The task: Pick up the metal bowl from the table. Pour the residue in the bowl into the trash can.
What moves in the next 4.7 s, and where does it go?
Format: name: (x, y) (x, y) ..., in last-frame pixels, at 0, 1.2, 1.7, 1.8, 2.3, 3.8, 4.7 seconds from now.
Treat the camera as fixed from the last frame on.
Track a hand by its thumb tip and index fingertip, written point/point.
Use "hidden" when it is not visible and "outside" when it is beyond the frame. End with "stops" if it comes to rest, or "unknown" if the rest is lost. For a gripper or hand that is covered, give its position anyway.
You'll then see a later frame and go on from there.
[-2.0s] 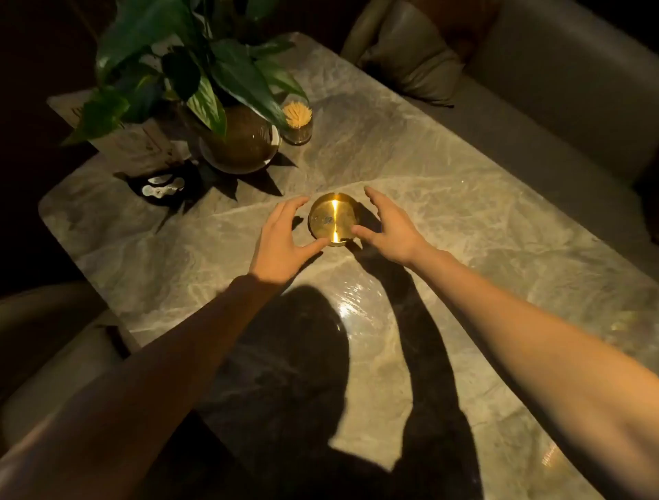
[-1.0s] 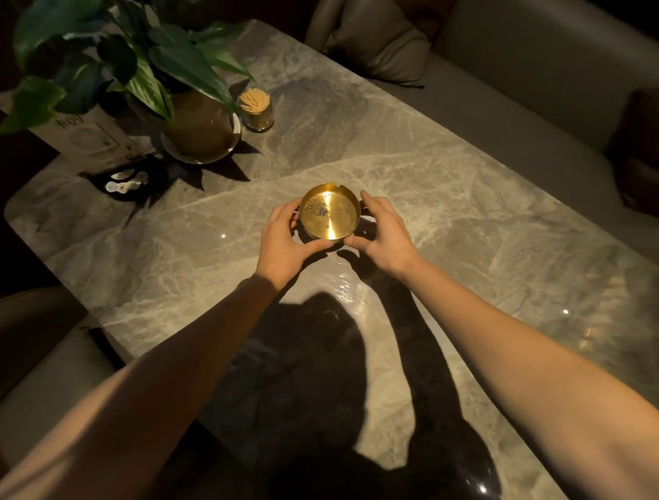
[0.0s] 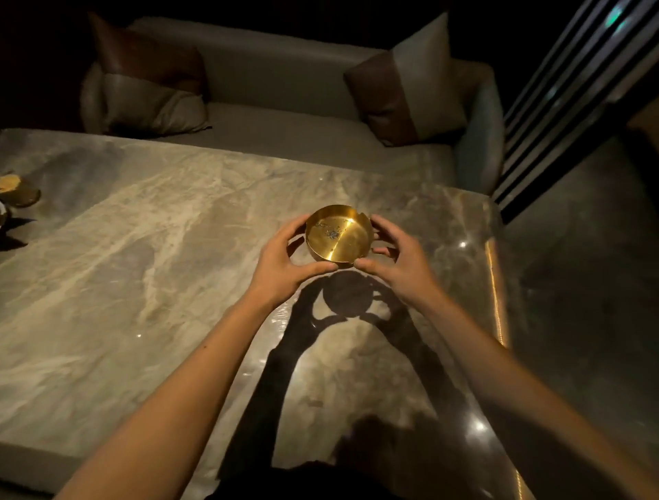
round gold metal bowl: (339, 235) (456, 262) (536, 277) (585, 287) (594, 320) (489, 356) (480, 354)
left hand: (337, 270)/(316, 216) (457, 296)/(428, 241) (545, 309)/(508, 264) (585, 316)/(549, 271) (604, 340)/(560, 308) (489, 358)/(468, 355) (474, 348)/(464, 352)
right hand: (353, 264)/(368, 215) (464, 294)/(477, 254) (554, 306)/(552, 273) (598, 311)/(589, 280) (606, 339)/(599, 317) (501, 356)/(497, 358) (490, 358)/(488, 357)

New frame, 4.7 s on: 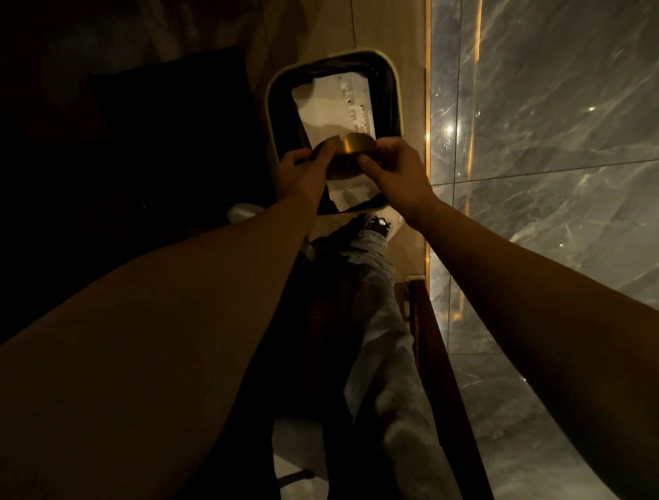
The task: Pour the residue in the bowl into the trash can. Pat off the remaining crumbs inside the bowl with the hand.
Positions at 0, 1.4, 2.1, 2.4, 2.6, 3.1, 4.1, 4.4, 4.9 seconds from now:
left hand: (333, 143)/(320, 154) (358, 191)/(320, 128) (371, 187)/(334, 126) (374, 193)/(346, 149) (372, 196)/(345, 151) (370, 197)/(341, 151) (365, 197)/(338, 142) (368, 194)/(340, 140) (366, 188)/(331, 147)
right hand: (365, 159)/(374, 149) (359, 160)/(363, 129) (360, 144)/(366, 102) (352, 163)/(347, 122) (350, 170)/(344, 130) (355, 157)/(356, 117) (351, 177)/(345, 142) (354, 163)/(349, 129) (375, 156)/(370, 137)

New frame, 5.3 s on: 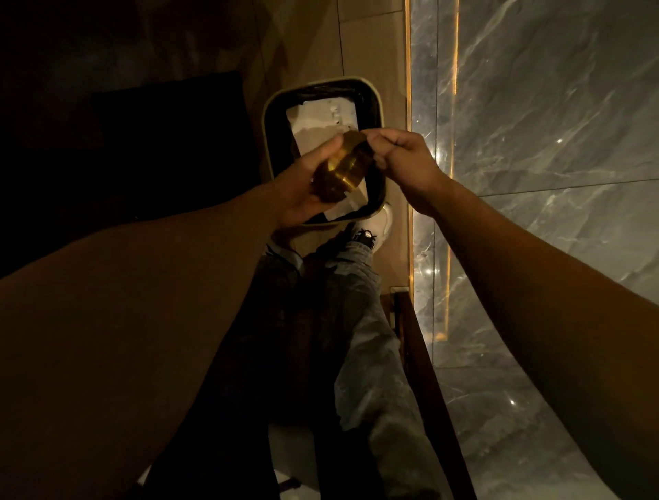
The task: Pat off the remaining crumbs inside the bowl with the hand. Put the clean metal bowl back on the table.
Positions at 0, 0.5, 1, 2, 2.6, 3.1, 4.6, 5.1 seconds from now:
round gold metal bowl: (343, 166) (359, 163) (396, 230) hidden hidden hidden outside outside
left hand: (343, 143)/(357, 159) (324, 121)/(334, 126) (334, 172)/(355, 118) unknown
right hand: (376, 141)/(361, 145) (407, 150)/(397, 149) (524, 219)/(495, 185) unknown

